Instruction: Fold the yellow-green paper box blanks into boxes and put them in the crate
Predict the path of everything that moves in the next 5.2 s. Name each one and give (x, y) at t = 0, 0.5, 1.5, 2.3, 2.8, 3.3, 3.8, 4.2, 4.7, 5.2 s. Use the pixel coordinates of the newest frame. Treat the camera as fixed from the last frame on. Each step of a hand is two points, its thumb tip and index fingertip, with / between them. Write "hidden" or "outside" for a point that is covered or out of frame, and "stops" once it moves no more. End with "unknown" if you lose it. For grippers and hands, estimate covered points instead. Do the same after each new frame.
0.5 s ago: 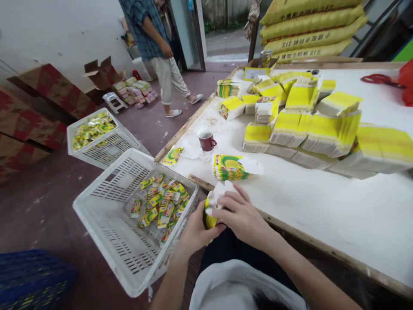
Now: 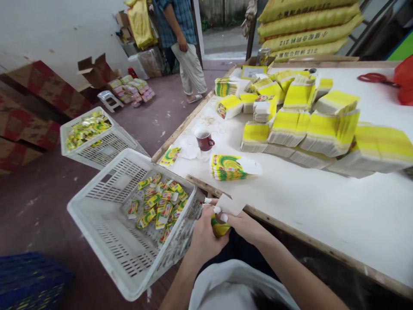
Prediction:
yellow-green paper box: (221, 220) (216, 210) (208, 203) (164, 196) hidden hidden hidden hidden hidden hidden
yellow-green paper box: (234, 165) (234, 165) (234, 165) (234, 165) (227, 160) (189, 204) (190, 211) (197, 207) (196, 212) (203, 208)
left hand: (224, 229)/(217, 207) (220, 219)/(205, 200) (202, 200)/(191, 194) (165, 207)/(149, 205) (199, 205)/(195, 198) (174, 200)/(189, 192) (189, 204)/(192, 202) (189, 204)/(194, 202) (177, 204)/(181, 198) (219, 223)/(204, 198)
right hand: (216, 213)/(207, 200) (228, 212)/(215, 191) (223, 212)/(215, 199) (238, 170)/(238, 166) (238, 170)/(241, 165) (205, 226)/(207, 216) (206, 218)/(200, 212) (210, 210)/(206, 207) (216, 208)/(204, 209) (222, 207)/(222, 188)

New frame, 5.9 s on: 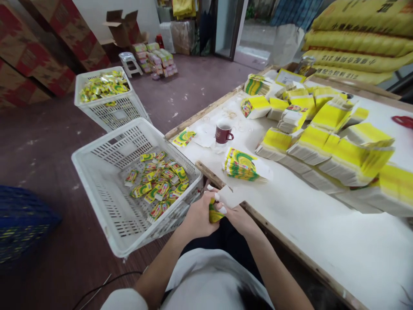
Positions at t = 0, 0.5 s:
left hand: (217, 220)/(219, 199) (215, 211)/(214, 192)
right hand: (216, 202)/(209, 187) (226, 205)/(226, 184)

